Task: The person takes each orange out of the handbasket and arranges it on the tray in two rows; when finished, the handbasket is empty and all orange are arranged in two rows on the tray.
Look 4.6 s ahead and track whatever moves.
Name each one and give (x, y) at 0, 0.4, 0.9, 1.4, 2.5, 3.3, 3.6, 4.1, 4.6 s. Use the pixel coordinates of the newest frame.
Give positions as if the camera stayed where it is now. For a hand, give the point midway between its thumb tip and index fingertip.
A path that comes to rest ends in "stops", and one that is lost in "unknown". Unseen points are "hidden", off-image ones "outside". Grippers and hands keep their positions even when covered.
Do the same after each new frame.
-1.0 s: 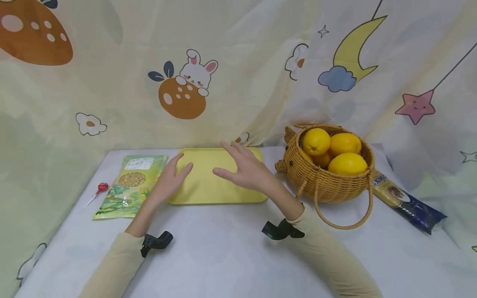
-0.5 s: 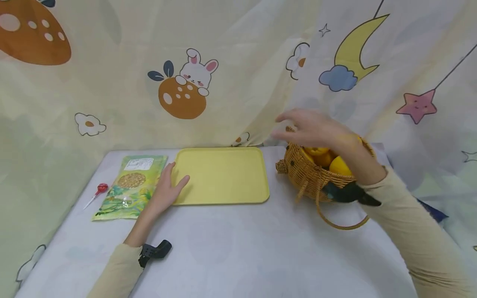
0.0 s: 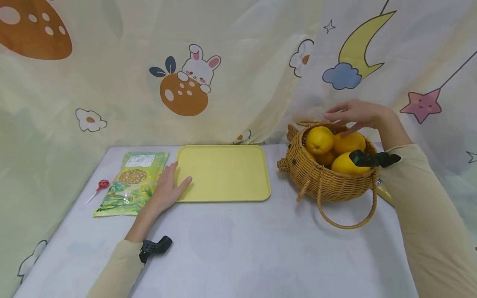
yellow orange: (320, 140) (319, 141) (320, 145) (321, 144) (323, 138) (297, 116) (256, 118) (227, 139) (201, 146)
right hand: (326, 116) (321, 132) (316, 137) (315, 134) (319, 129) (296, 105) (255, 111) (222, 133) (199, 143)

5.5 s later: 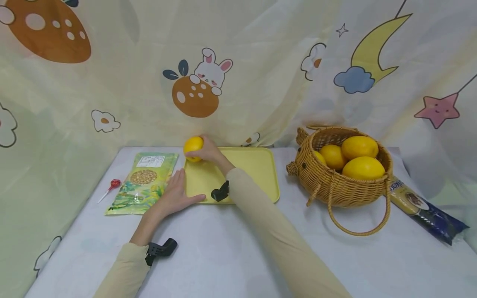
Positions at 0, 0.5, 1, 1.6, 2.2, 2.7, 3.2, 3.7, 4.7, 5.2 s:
yellow orange: (195, 149) (193, 149) (228, 157) stops
right hand: (192, 145) (191, 146) (201, 144) (283, 206) (312, 174) (322, 142) (315, 152) (311, 158) stops

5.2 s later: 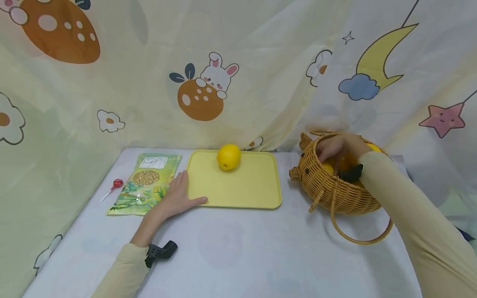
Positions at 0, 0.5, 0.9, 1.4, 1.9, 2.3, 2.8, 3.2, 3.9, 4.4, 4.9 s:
yellow orange: (229, 157) (229, 157) (229, 157) (229, 157) (229, 157) (229, 157) (229, 157) (219, 159) (196, 160) stops
yellow orange: (328, 167) (338, 152) (342, 129) (306, 117) (260, 127) (251, 141) (254, 149) (241, 158) (218, 159) (216, 153) (217, 154)
right hand: (316, 166) (336, 144) (346, 118) (306, 108) (260, 118) (249, 131) (256, 141) (241, 150) (216, 152) (215, 147) (218, 146)

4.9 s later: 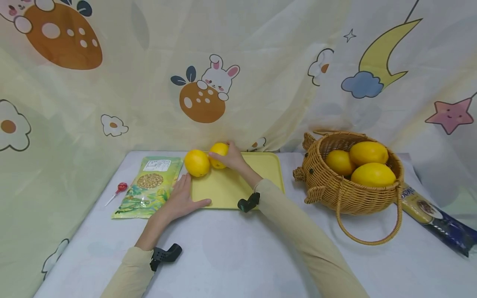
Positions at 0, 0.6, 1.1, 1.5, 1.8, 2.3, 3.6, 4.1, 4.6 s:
right hand: (220, 147) (240, 178) (297, 194) (315, 183) (329, 157) (338, 139) (325, 150) (322, 153) unknown

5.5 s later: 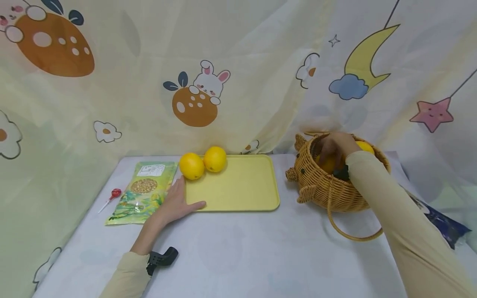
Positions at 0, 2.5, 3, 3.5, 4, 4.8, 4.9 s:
yellow orange: (328, 163) (326, 165) (332, 153) (320, 125) (278, 121) (240, 143) (240, 147)
right hand: (321, 159) (313, 158) (324, 144) (319, 114) (281, 108) (238, 134) (237, 137)

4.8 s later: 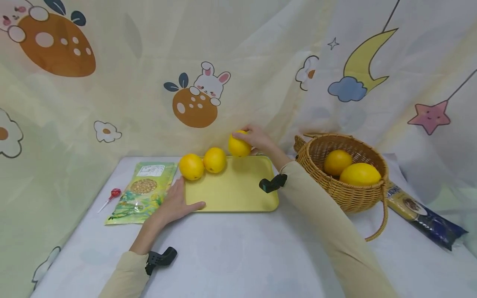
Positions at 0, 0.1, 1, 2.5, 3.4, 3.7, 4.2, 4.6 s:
yellow orange: (240, 144) (240, 148) (236, 158) stops
right hand: (238, 134) (237, 138) (235, 148) (284, 192) (328, 156) (341, 145) (348, 158) (348, 168)

